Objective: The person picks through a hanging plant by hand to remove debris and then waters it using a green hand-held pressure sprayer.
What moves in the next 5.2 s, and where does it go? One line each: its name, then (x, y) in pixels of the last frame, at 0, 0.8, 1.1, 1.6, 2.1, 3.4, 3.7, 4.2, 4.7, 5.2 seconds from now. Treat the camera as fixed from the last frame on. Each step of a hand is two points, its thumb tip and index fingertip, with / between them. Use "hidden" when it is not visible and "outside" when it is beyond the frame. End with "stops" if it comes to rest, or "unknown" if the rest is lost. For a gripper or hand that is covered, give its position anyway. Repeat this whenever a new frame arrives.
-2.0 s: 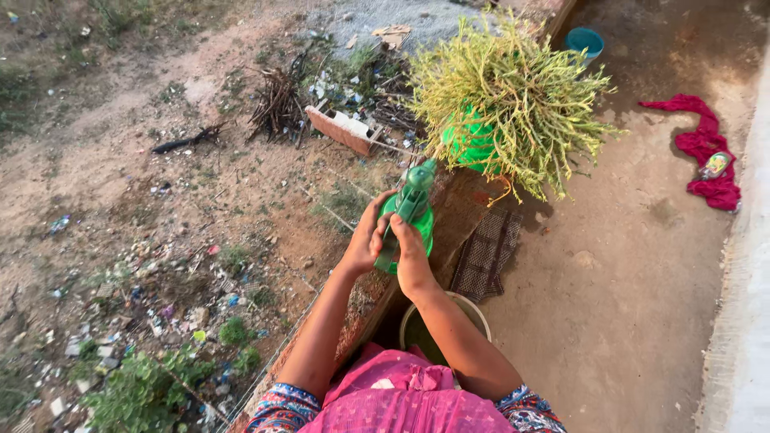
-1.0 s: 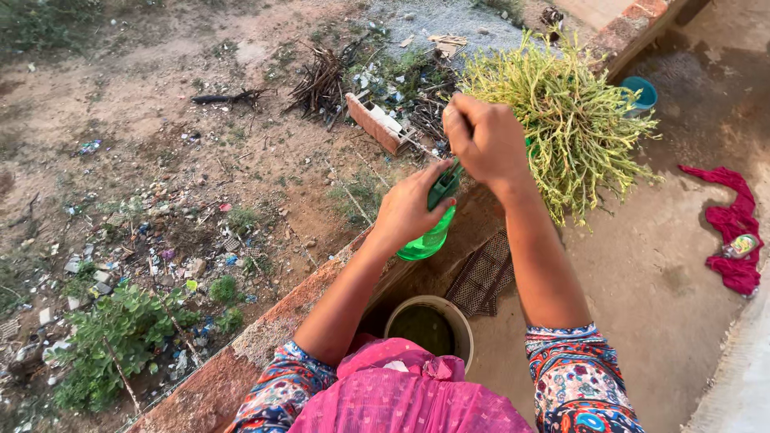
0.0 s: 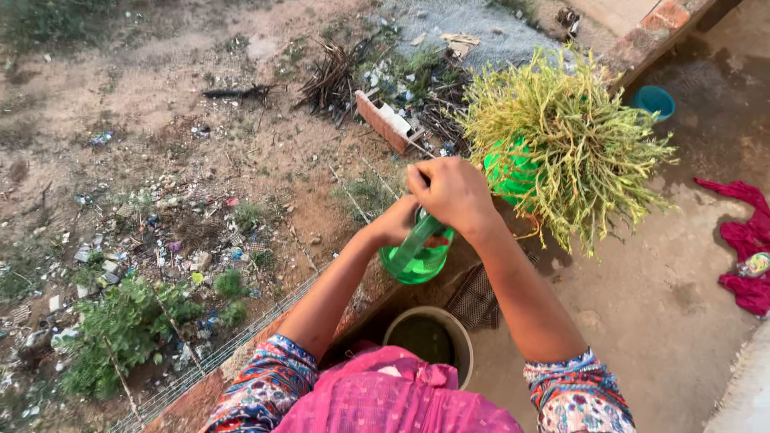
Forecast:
green hand-held pressure sprayer: (417, 244) (426, 239) (426, 242) (428, 234) (431, 239) (434, 230) (425, 230) stops
left hand: (438, 244)/(445, 203) (439, 244)/(456, 205) (434, 247)/(450, 208) (442, 235)/(440, 188) (451, 224)/(441, 197) (455, 214)/(451, 172) (445, 209)/(438, 180) (448, 208)/(441, 171) (444, 209)/(437, 181) (443, 213)/(434, 186)
right hand: (407, 180)/(417, 188) (403, 160)/(417, 171) (405, 153)/(419, 164) (409, 150)/(420, 163) (411, 156)/(423, 167) (429, 101)/(442, 123) (415, 129)/(423, 149) (414, 101)/(430, 123) (408, 122)/(418, 139) (404, 152)/(414, 161)

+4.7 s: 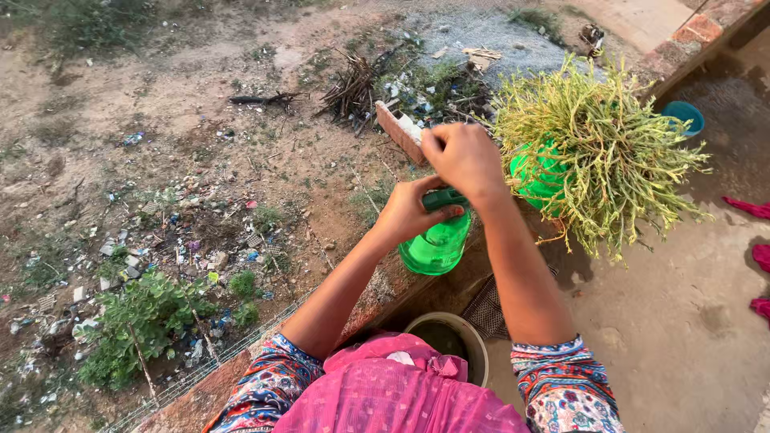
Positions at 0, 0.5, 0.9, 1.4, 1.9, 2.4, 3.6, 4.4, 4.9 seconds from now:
left hand: (457, 215)/(452, 186) (456, 218)/(449, 191) (460, 211)/(457, 178) (464, 215)/(459, 184) (456, 222)/(451, 190) (459, 208)/(457, 170) (454, 227)/(445, 201) (458, 223)/(454, 196) (462, 225)/(456, 199)
right hand: (425, 126)/(434, 143) (420, 156)/(429, 165) (430, 112)/(441, 126) (432, 132)/(444, 148) (427, 137)/(441, 156) (439, 94)/(452, 113) (412, 155)/(425, 167) (421, 137)/(435, 155) (429, 148)/(439, 165)

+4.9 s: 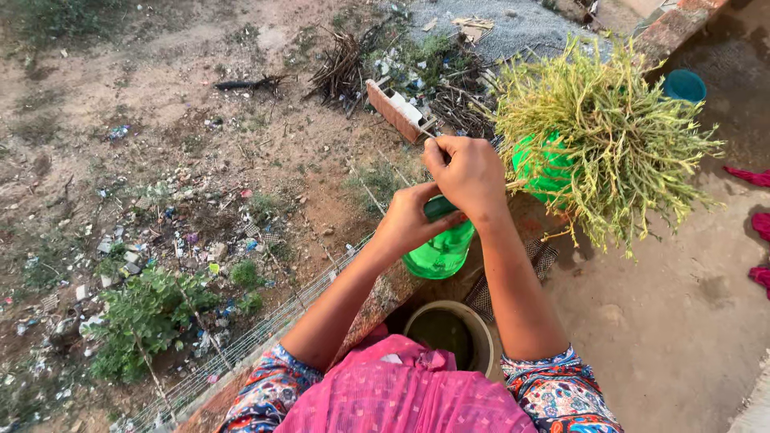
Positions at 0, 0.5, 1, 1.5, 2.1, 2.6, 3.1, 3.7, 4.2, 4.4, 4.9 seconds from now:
green hand-held pressure sprayer: (439, 239) (443, 234) (422, 248) (427, 235) (428, 245) (436, 248) (433, 230) (427, 235) (431, 247) (428, 259) (427, 235)
left hand: (463, 219)/(456, 192) (463, 218)/(462, 181) (489, 164)/(487, 139) (528, 138)/(496, 129) (519, 171)/(494, 168) (527, 174)/(500, 176) (546, 141)/(511, 141) (509, 167)/(489, 166) (522, 173)/(498, 174) (512, 190)/(493, 191) (533, 126)/(507, 128)
right hand: (425, 142)/(437, 158) (433, 105)/(445, 126) (414, 162)/(420, 143) (422, 139)/(426, 112) (421, 175)/(423, 147) (432, 185)/(433, 162) (441, 147)/(441, 124) (426, 174)/(426, 155) (419, 184)/(421, 159) (417, 204)/(419, 183) (420, 150)/(420, 127)

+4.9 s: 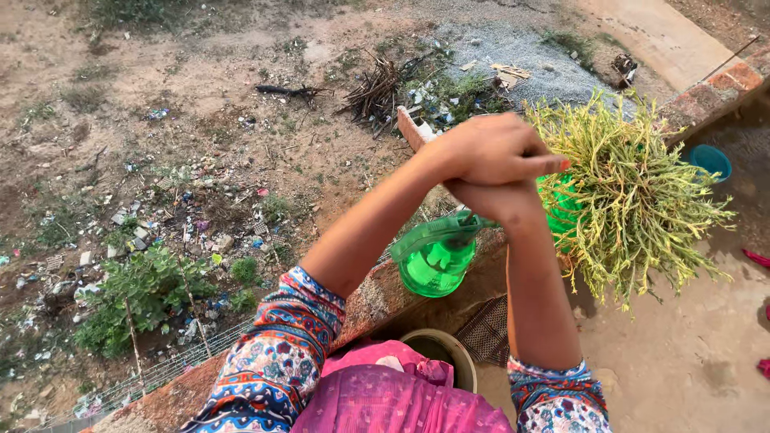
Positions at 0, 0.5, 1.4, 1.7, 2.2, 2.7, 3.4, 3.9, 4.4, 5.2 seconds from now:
green hand-held pressure sprayer: (437, 254) (438, 260) (450, 257) (454, 261) (447, 280) (460, 256) (460, 261) (447, 270) (460, 249) (433, 254)
left hand: (564, 166)/(537, 166) (530, 199)/(507, 199) (552, 201)/(532, 199) (585, 174)/(549, 177) (536, 228)/(525, 228) (597, 170)/(567, 173) (586, 198)/(563, 197) (546, 226)/(532, 224) (596, 168)/(564, 171) (517, 186)/(514, 187)
right hand: (446, 171)/(450, 149) (438, 207)/(441, 188) (456, 206)/(458, 186) (470, 185)/(477, 167) (445, 236)/(454, 217) (476, 191)/(480, 173) (477, 198)/(485, 177) (454, 220)/(463, 198) (482, 181)/(489, 162) (430, 205)/(439, 184)

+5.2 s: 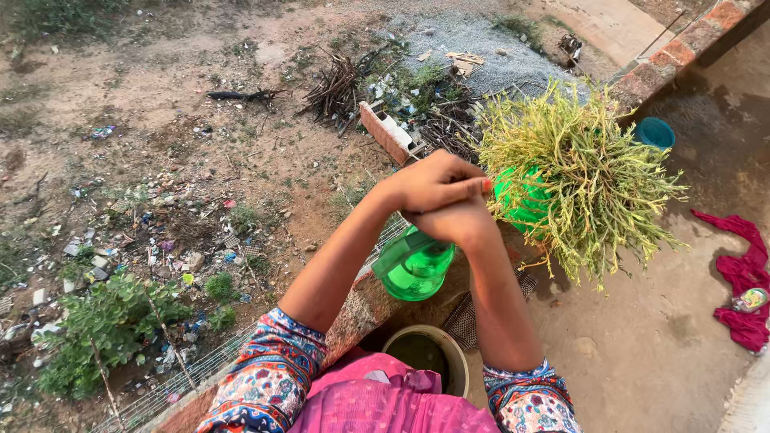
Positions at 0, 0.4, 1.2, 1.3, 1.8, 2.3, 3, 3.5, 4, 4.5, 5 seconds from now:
green hand-held pressure sprayer: (415, 261) (420, 264) (415, 260) (412, 264) (405, 263) (412, 264) (413, 269) (417, 277) (435, 260) (434, 264) (442, 254)
left hand: (489, 189)/(487, 188) (502, 187)/(492, 188) (526, 159)/(500, 161) (521, 163)/(494, 165) (488, 203)/(475, 203) (527, 181)/(504, 170) (517, 188)/(487, 191) (493, 207)/(481, 206) (540, 170)/(509, 176) (499, 177)/(494, 191) (535, 165)/(517, 175)
right hand: (406, 211)/(413, 189) (416, 210)/(419, 188) (420, 189)/(422, 163) (415, 194)/(417, 170) (407, 234)/(412, 200) (417, 217)/(423, 184) (434, 224)/(428, 188) (426, 249)/(427, 203) (447, 203)/(445, 179) (433, 218)/(436, 201) (437, 206)/(448, 180)

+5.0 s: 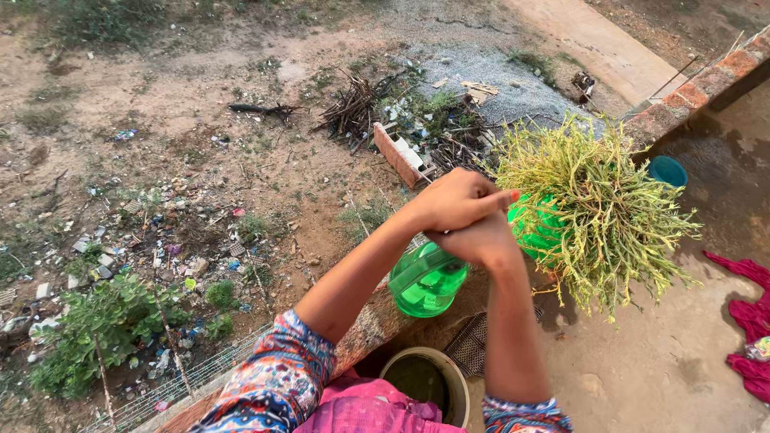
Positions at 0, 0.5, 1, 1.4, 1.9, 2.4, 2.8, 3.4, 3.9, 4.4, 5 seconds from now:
green hand-held pressure sprayer: (428, 277) (430, 283) (433, 286) (437, 278) (422, 298) (418, 267) (410, 291) (417, 270) (403, 300) (412, 289) (416, 274)
left hand: (520, 196)/(505, 205) (523, 207)/(499, 212) (525, 223)/(504, 224) (557, 199)/(530, 199) (510, 247)/(491, 241) (537, 191)/(506, 189) (508, 232)/(495, 226) (523, 194)/(502, 193) (487, 247)/(480, 242) (480, 228)/(479, 227) (484, 205)/(490, 200)
right hand: (428, 230)/(441, 206) (437, 235)/(441, 206) (441, 248)/(447, 224) (458, 225)/(464, 197) (430, 264)/(440, 227) (443, 205)/(451, 174) (420, 244)/(431, 215) (435, 208)/(443, 180) (414, 260)/(422, 234) (421, 247)/(430, 221) (425, 220)/(433, 205)

